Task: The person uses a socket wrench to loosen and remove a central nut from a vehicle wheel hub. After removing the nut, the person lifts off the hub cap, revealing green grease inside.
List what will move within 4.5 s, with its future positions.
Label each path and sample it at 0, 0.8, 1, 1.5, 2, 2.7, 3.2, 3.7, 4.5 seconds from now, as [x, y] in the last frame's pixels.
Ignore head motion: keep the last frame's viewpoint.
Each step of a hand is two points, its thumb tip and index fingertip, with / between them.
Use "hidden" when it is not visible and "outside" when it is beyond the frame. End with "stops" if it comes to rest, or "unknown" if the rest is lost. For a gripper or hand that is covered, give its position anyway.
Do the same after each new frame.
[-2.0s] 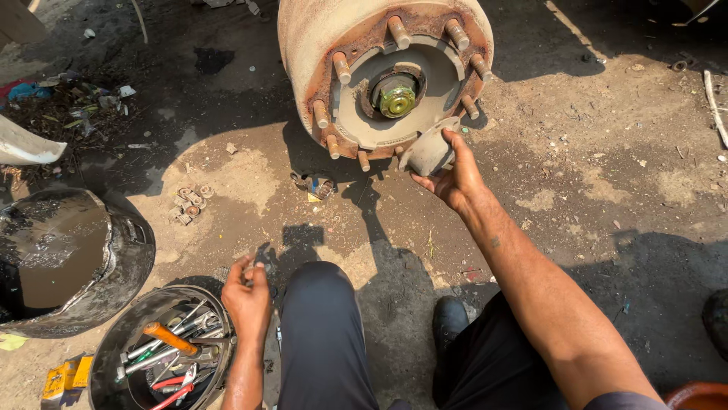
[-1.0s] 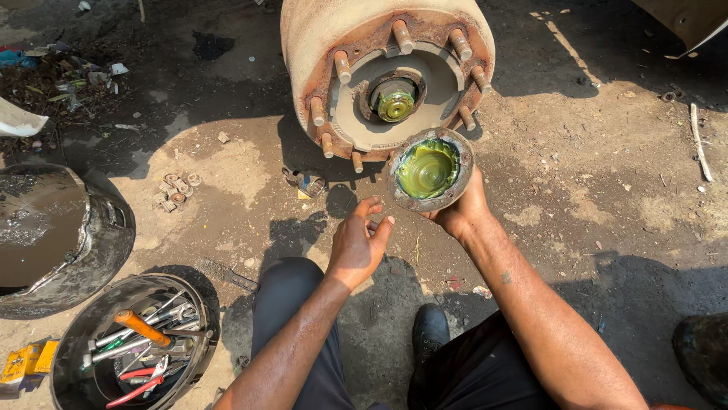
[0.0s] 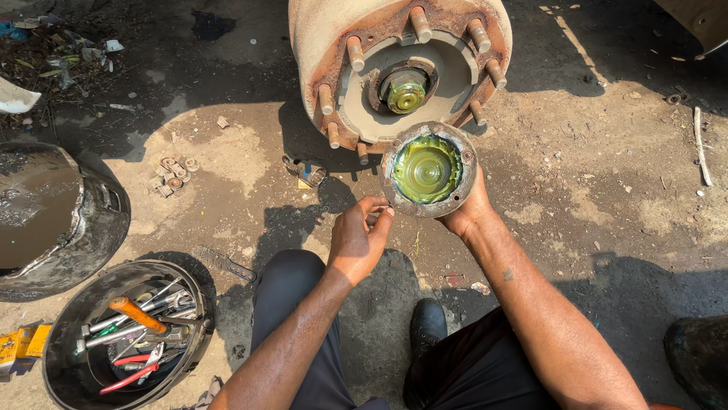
round metal hub cap with green grease: [429, 170] [425, 171] [424, 171] [425, 172] [423, 173] [419, 169] stops
left hand: [390, 213]/[386, 205] [388, 213]/[387, 206] [387, 211]/[389, 207] [386, 213]/[389, 207] [383, 201]/[385, 200] [380, 197]/[385, 196] [375, 195]/[381, 192] stops
right hand: [458, 147]/[427, 153] [454, 146]/[420, 158] [454, 148]/[422, 158] [452, 147]/[420, 156] [453, 149]/[420, 158] [449, 147]/[418, 155] [441, 150]/[408, 161] stops

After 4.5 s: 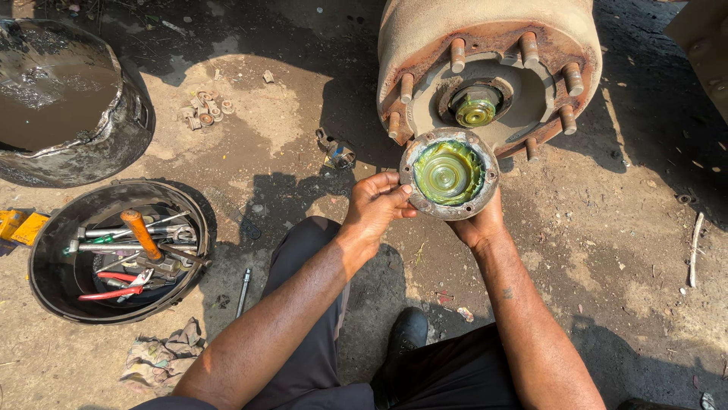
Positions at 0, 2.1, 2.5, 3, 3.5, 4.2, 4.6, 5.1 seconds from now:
round metal hub cap with green grease: [449, 173] [30, 373] [30, 373] [30, 373] [30, 373] [30, 373] hidden hidden
dirty crumpled rag: [163, 356] [111, 384] [179, 348] [185, 340] [212, 341] [212, 341] hidden hidden
left hand: [409, 187]/[412, 185] [147, 407]/[118, 402] [184, 365]/[171, 366] [203, 316]/[198, 336] [216, 334]/[202, 334] [294, 164]/[296, 160] [419, 226]/[409, 208] [426, 217]/[415, 202]
right hand: [480, 162]/[448, 161] [411, 193]/[397, 202] [443, 171]/[427, 177] [435, 175]/[429, 177] [433, 173]/[432, 171] [423, 152]/[470, 133] [435, 141]/[484, 133] [437, 141]/[473, 129]

